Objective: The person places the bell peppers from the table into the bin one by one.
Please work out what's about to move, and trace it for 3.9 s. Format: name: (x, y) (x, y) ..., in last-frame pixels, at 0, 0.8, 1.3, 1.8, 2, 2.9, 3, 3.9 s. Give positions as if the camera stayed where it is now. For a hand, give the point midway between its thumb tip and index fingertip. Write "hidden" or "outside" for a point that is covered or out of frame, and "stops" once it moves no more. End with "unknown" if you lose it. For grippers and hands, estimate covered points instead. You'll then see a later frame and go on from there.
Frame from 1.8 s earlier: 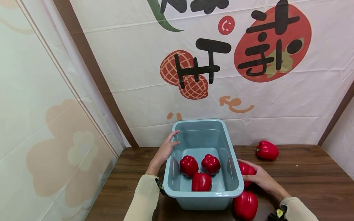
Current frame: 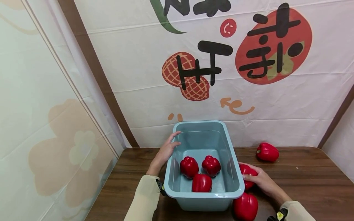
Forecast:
red bell pepper: (247, 175) (249, 173) (250, 169) (251, 168) (252, 167) (255, 164) (255, 163) (259, 159)
right hand: (233, 168) (234, 165) (236, 161) (238, 160) (239, 159) (242, 156) (243, 156) (246, 151)

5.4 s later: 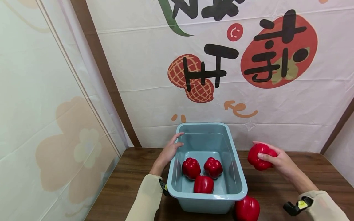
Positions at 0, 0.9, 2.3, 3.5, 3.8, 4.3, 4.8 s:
red bell pepper: (262, 156) (260, 151) (255, 144) (246, 142) (244, 141) (240, 141) (233, 140)
right hand: (248, 148) (247, 144) (243, 137) (232, 135) (230, 134) (226, 134) (220, 135)

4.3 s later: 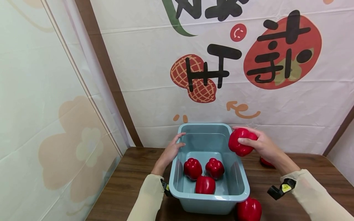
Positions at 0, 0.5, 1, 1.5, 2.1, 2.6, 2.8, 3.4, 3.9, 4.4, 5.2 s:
red bell pepper: (242, 142) (236, 141) (229, 141) (224, 145) (220, 149) (219, 151) (218, 151) (217, 154) (217, 156) (215, 159) (221, 179)
right hand: (228, 135) (222, 135) (215, 136) (209, 139) (205, 143) (204, 145) (204, 145) (202, 147) (201, 149) (200, 149) (201, 143)

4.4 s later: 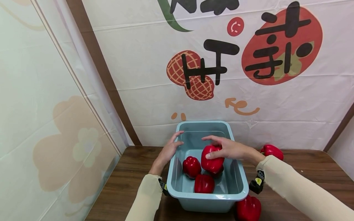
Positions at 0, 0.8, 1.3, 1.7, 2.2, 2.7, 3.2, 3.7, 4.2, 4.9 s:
red bell pepper: (212, 158) (219, 177) stops
right hand: (198, 147) (199, 141) (202, 140) (211, 135) (228, 135) (238, 142) (244, 151) (245, 169) (242, 185) (238, 194)

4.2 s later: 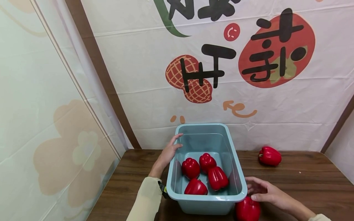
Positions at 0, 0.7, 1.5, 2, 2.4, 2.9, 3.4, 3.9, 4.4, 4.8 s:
red bell pepper: (248, 209) (248, 210) (254, 204) (259, 196) (261, 194) (261, 194) (260, 195) (259, 194) (260, 189) (264, 182)
right hand: (240, 186) (237, 195) (242, 193) (246, 186) (249, 185) (248, 184) (247, 185) (246, 185) (248, 179) (253, 172)

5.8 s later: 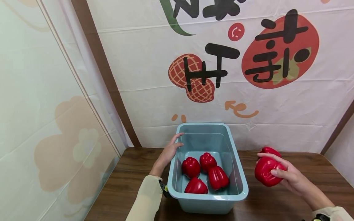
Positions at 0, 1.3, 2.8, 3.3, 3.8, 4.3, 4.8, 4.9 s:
red bell pepper: (269, 171) (268, 163) (263, 156) (260, 153) (258, 151) (254, 148) (250, 146) (249, 145)
right hand: (257, 162) (256, 154) (251, 147) (248, 145) (245, 143) (242, 141) (237, 139) (236, 139)

